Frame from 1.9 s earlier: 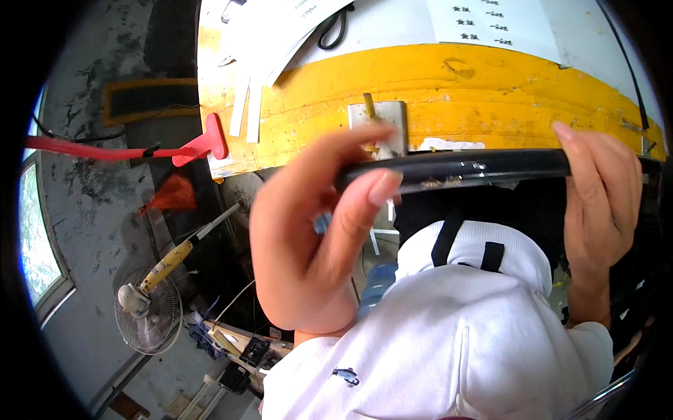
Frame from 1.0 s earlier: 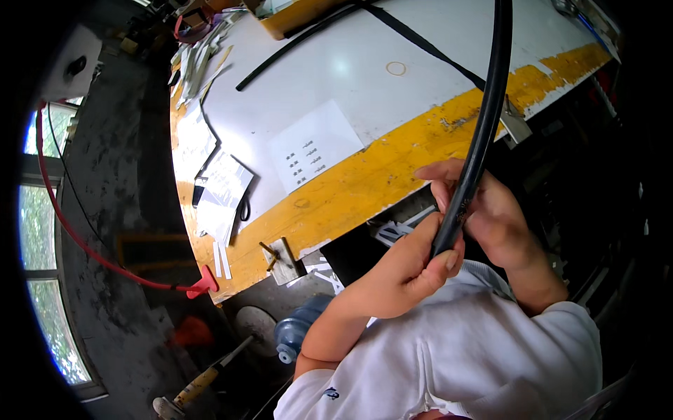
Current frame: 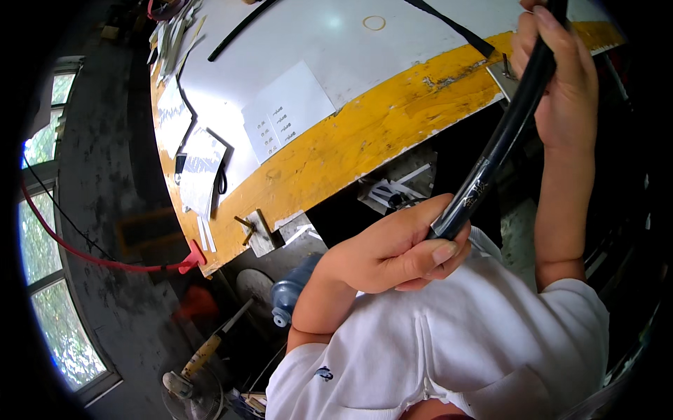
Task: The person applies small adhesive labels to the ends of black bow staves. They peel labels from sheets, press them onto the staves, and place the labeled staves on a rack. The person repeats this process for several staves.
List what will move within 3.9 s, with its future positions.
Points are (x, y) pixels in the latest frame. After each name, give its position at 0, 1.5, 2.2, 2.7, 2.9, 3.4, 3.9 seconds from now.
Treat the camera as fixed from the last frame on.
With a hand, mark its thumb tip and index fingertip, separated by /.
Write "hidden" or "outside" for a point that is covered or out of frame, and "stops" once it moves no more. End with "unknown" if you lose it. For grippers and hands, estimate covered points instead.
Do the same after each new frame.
long black stave: (539, 68) (450, 20) outside outside outside stops
left hand: (454, 251)/(445, 251) (292, 144)/(310, 135) (235, 213)/(237, 209) (249, 201)/(255, 198) (272, 176)/(277, 175) (413, 177)/(403, 179) (502, 199)/(491, 202)
right hand: (548, 9)/(529, 3) outside outside outside outside (614, 205)/(618, 210) (597, 248)/(610, 273)

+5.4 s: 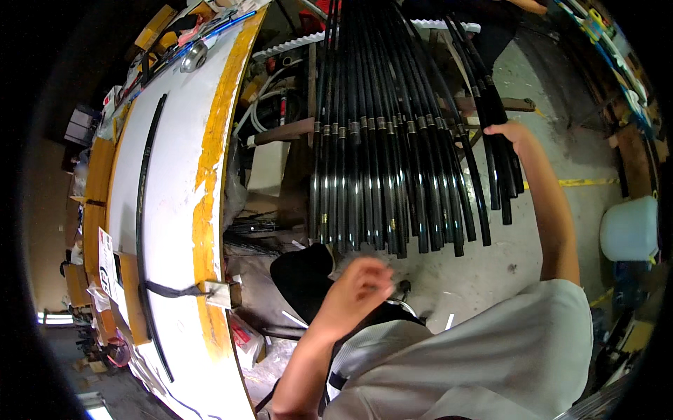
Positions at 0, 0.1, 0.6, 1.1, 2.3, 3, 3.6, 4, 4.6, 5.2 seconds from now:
long black stave: (141, 231) (141, 231) (141, 231) (141, 231) (141, 231) (141, 231) (141, 231) (141, 231) (160, 262) (131, 275)
long black stave: (139, 231) (139, 231) (139, 231) (139, 231) (139, 231) (139, 231) (139, 231) (139, 231) (160, 258) (131, 271)
bundle of black staves: (482, 89) (487, 95) (435, 115) (193, 236) (180, 364) (187, 355) (194, 352) (195, 347) stops
left hand: (389, 291)/(382, 268) (428, 267)/(418, 239) (478, 292)/(419, 227) (323, 373)/(244, 323) outside/(205, 409) (226, 409)/(207, 388) (209, 391)/(204, 384) (196, 380)/(194, 374) (174, 348)/(162, 343) (143, 357)/(139, 358)
right hand: (485, 131)/(485, 131) (489, 141)/(487, 141) (450, 198)/(442, 178) (254, 292)/(255, 272) (205, 401)/(209, 382) (220, 386)/(225, 389) outside outside (140, 304)/(162, 325) (169, 268)/(179, 289)

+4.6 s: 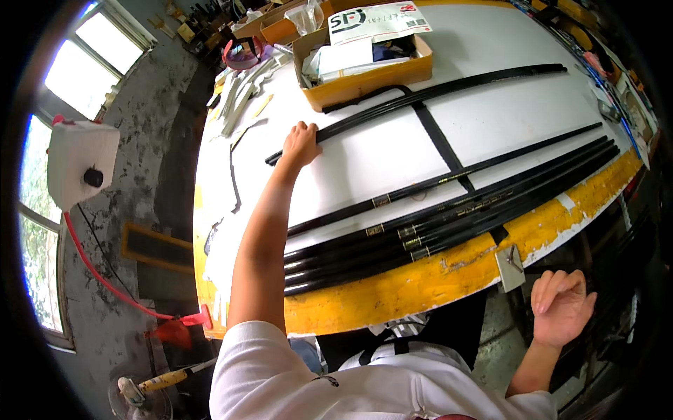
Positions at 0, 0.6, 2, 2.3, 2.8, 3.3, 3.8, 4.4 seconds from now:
long black stave: (412, 100) (385, 63) (369, 53) (363, 54) (351, 59) (348, 60) (272, 137) (272, 137)
long black stave: (411, 96) (384, 59) (368, 50) (362, 52) (350, 56) (346, 57) (268, 135) (268, 135)
left hand: (316, 148)/(313, 127) (277, 102)/(273, 98) (244, 106)/(244, 97) (249, 110)/(250, 91) (239, 109)/(240, 105) (263, 115)/(250, 85) (386, 135)/(380, 127) (243, 312)/(239, 311)
right hand: (600, 290)/(561, 293) (580, 262)/(554, 265) (556, 251)/(535, 256) (551, 254)/(530, 258) (547, 261)/(530, 263) (541, 265)/(527, 263) (525, 282)/(510, 280) (429, 312)/(422, 307)

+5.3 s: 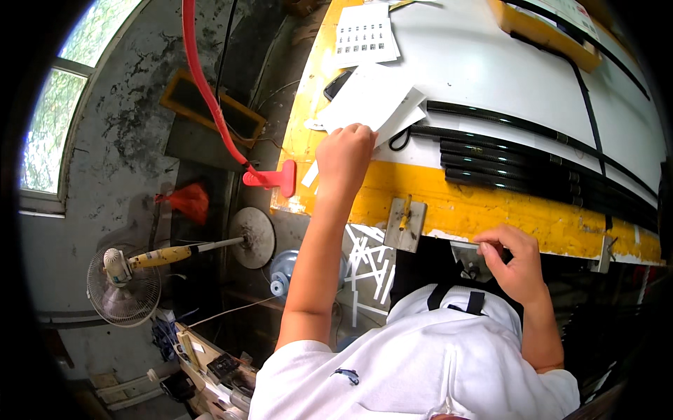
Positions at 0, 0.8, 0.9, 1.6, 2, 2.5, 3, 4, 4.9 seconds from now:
bundle of black staves: (568, 175) (568, 175) (568, 175) (568, 175) (568, 175) (568, 175) (568, 175) (568, 175) (552, 192)
full sheet of gold labels: (373, 100) (502, 195) (501, 204) (491, 238) (526, 261) (507, 263) (501, 235) (401, 88) (401, 88)
half-used sheet of gold labels: hidden hidden hidden hidden hidden hidden hidden (497, 117) (497, 135)
left hand: (373, 138)/(364, 134) (523, 294)/(515, 284) (521, 293)/(512, 282) (485, 283)/(489, 246) (441, 261)/(518, 234) (499, 256)/(522, 218) (485, 235)/(502, 196) (477, 165)/(468, 119) (480, 210)/(486, 139)
right hand: (486, 247)/(483, 241) (541, 220)/(540, 198) (544, 221)/(542, 198) (534, 227)/(528, 200) (560, 245)/(556, 221) (537, 240)/(535, 212) (536, 225)/(549, 186) (528, 135)/(529, 123) (511, 138)/(512, 136)

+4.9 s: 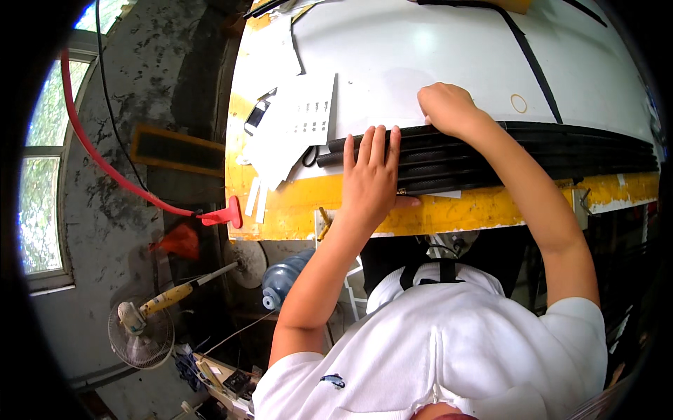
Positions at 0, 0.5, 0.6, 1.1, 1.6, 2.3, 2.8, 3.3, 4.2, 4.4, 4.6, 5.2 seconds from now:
bundle of black staves: (505, 153) (503, 150) (502, 150) (455, 120) stops
half-used sheet of gold labels: (419, 115) (421, 92) (423, 81) (458, 103) (475, 165) (478, 185) (485, 196) (469, 167) (401, 170) (403, 170) (408, 169) (425, 170)
left hand: (412, 198)/(395, 128) (416, 203)/(403, 130) (416, 202)/(401, 129) (403, 119)/(379, 68) (465, 229)/(480, 178) (457, 266)/(484, 218) (467, 262)/(490, 225) (439, 232)/(461, 182) (354, 229)/(379, 193) (353, 229)/(380, 194) (355, 224)/(379, 189) (382, 232)/(400, 197)
right hand: (433, 114)/(434, 111) (439, 56)/(445, 56) (445, 44)/(452, 44) (494, 39)/(500, 36) (543, 163)/(546, 139) (518, 205)/(534, 182) (524, 188)/(536, 157) (506, 135)/(503, 103) (377, 105)/(378, 85) (381, 105)/(382, 83) (390, 108)/(389, 83) (421, 138)/(411, 88)

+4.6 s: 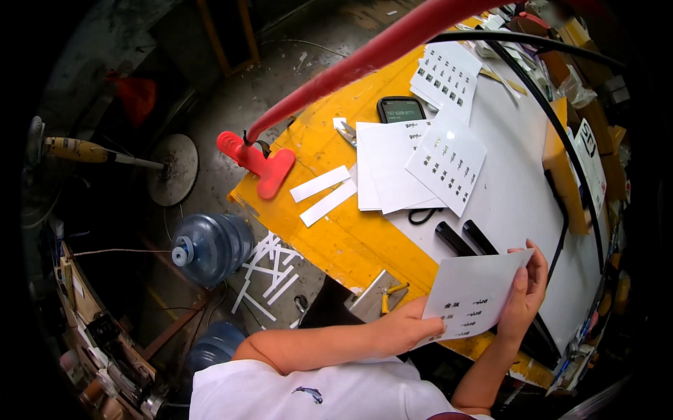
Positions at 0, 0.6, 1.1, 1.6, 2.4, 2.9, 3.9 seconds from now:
half-used sheet of gold labels: (473, 294) (478, 300) (463, 310) (468, 328) (490, 279) (520, 211) (520, 211)
stack of white label sheets: (388, 166) (388, 166) (388, 166) (388, 166) (388, 166) (388, 166) (413, 206)
left hand: (446, 328)/(463, 304) (450, 341)/(464, 315) (450, 367)/(475, 342) (447, 383)/(472, 358) (489, 319)/(495, 292) (485, 164)/(468, 131) (401, 216)/(389, 161)
right hand: (523, 267)/(529, 243) (520, 301)/(542, 271) (493, 344)/(519, 325) (499, 355)/(521, 350) (519, 358)/(521, 357) (515, 353)/(516, 353) (521, 307)/(522, 304)

